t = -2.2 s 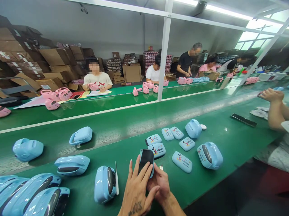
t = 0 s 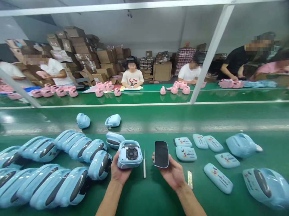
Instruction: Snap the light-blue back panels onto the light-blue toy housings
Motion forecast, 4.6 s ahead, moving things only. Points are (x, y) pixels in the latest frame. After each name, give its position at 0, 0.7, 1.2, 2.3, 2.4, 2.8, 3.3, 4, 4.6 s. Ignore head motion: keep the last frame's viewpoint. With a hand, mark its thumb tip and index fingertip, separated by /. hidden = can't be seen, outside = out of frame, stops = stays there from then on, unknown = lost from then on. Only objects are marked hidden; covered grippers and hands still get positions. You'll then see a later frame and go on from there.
light-blue toy housing with handle: (130, 154) (131, 162) (133, 166) (136, 167) (134, 168) (131, 171) (132, 172) (131, 174) (130, 166)
light-blue Mickey panel: (161, 154) (138, 162) (140, 165) (141, 167) (138, 168) (136, 170) (138, 171) (135, 174) (126, 167)
left hand: (122, 151)/(126, 145) (134, 165)/(129, 150) (135, 165)/(133, 151) (134, 163)/(135, 157) (133, 165)/(133, 157) (132, 166)/(131, 157) (134, 166)/(132, 157) (131, 166)/(131, 159) (118, 161)/(125, 154)
right hand: (167, 154)/(159, 151) (136, 176)/(137, 156) (137, 187)/(138, 159) (138, 192)/(133, 156) (137, 192)/(132, 157) (135, 193)/(129, 160) (136, 192)/(130, 160) (132, 197)/(126, 162) (145, 163)/(143, 152)

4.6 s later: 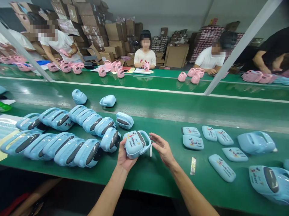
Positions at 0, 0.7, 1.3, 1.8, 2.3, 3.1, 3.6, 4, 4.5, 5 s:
light-blue toy housing with handle: (137, 144) (134, 147) (149, 143) (147, 143) (147, 136) (151, 136) (149, 141) (146, 144) (143, 140) (161, 107)
light-blue Mickey panel: (133, 144) (135, 153) (146, 151) (145, 152) hidden hidden hidden hidden hidden hidden
thin white-handled tool: (151, 149) (161, 140) stops
left hand: (127, 137)/(133, 133) (129, 156)/(131, 134) (143, 149)/(139, 133) (146, 146)/(141, 133) (152, 143)/(142, 128) (149, 131)/(145, 127) (136, 131)/(143, 131) (135, 133)/(143, 134) (133, 129)/(139, 126) (140, 153)/(144, 151)
right hand: (153, 143)/(150, 134) (162, 148)/(158, 141) (150, 154)/(155, 139) (152, 150)/(153, 140) (155, 133)/(156, 130) (153, 130)/(153, 132) (148, 146)/(153, 130) (153, 132)/(148, 134) (151, 131)/(149, 134) (166, 101)/(168, 100)

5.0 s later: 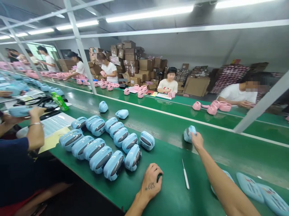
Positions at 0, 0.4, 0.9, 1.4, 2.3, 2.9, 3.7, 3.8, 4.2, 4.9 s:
light-blue toy housing with Mickey print: (147, 140) (147, 140) (156, 149) (158, 164) (162, 166) (157, 164) (159, 161) (162, 160) (164, 162) (165, 171)
left hand: (161, 178)/(166, 178) (161, 177)/(166, 177) (151, 158)/(144, 151) (156, 167)/(150, 152) (170, 175)/(157, 155) (153, 164)/(149, 152) (162, 165)/(153, 153) (168, 171)/(153, 154) (170, 175)/(155, 155) (167, 178)/(157, 156)
right hand: (193, 128)/(195, 127) (162, 136)/(165, 129) (164, 142)/(160, 148) (171, 162)/(165, 157) (176, 163)/(168, 156) (179, 176)/(167, 155) (174, 163)/(166, 157) (175, 160)/(165, 159) (178, 162)/(167, 159) (180, 186)/(174, 163)

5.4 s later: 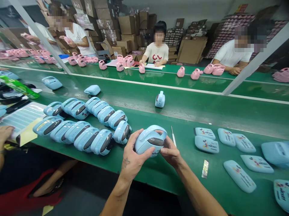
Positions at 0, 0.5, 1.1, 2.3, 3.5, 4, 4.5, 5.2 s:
thin white-handled tool: (173, 137) (173, 137) (173, 137) (173, 130) (173, 130) (176, 135) stops
left hand: (152, 147)/(142, 130) (154, 145)/(142, 130) (155, 143)/(145, 132) (157, 146)/(152, 136) (149, 143)/(143, 132) (146, 137)/(142, 129) unknown
right hand: (161, 151)/(156, 133) (161, 152)/(155, 135) (158, 154)/(153, 138) (178, 136)/(174, 132) (177, 135)/(173, 131) (170, 137)/(170, 126) (154, 149)/(156, 134) (156, 134)/(155, 135)

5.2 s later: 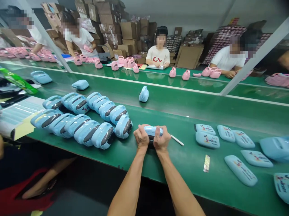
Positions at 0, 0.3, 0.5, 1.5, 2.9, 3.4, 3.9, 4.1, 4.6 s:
light-blue toy housing with Mickey print: (152, 133) (152, 132) (153, 130) (156, 121) (147, 107) stops
light-blue toy housing with handle: (118, 114) (118, 114) (118, 114) (118, 114) (118, 109) (171, 135) (203, 182) (211, 177) (171, 121)
thin white-handled tool: (176, 139) (176, 139) (176, 136) (176, 128) hidden hidden (236, 140) (222, 143) (222, 143)
left hand: (142, 123)/(151, 127) (144, 123)/(148, 122) (156, 137)/(147, 123) (159, 124)/(152, 112) (157, 131)/(160, 126) unknown
right hand: (158, 127)/(156, 129) (157, 124)/(156, 128) (155, 124)/(156, 125) (178, 131)/(175, 132) (121, 103)/(118, 101) (191, 127)/(183, 123) (204, 183)/(198, 175) (225, 181)/(222, 173) (197, 131)/(202, 120)

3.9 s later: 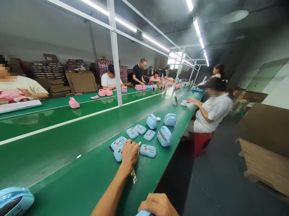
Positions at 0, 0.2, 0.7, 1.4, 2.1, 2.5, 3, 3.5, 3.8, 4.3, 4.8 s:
light-blue toy housing with handle: (144, 213) (143, 202) (79, 185) (65, 192) (52, 205) (56, 205) (67, 204) (67, 206) (66, 208) (60, 213) (63, 212)
light-blue Mickey panel: (119, 154) (119, 154) (119, 154) (121, 157) (66, 189) (60, 197) (61, 208) outside (55, 214) (58, 215) (65, 210)
thin white-handled tool: (139, 145) (134, 155) stops
left hand: (145, 147)/(142, 151) (137, 156)/(138, 156) (51, 194)/(70, 178) (38, 204)/(58, 186) (45, 204)/(39, 193) (55, 206)/(48, 192) (54, 200)/(69, 189) (40, 211)/(65, 193) outside/(58, 189) outside/(57, 191) (68, 204)/(65, 189)
right hand: outside (146, 196)/(142, 191) (113, 165)/(110, 151) (131, 159)/(122, 153) (66, 198)/(69, 175) (60, 214)/(64, 184) outside/(63, 186) outside/(66, 176) outside/(66, 180) outside/(57, 199) outside/(57, 199)

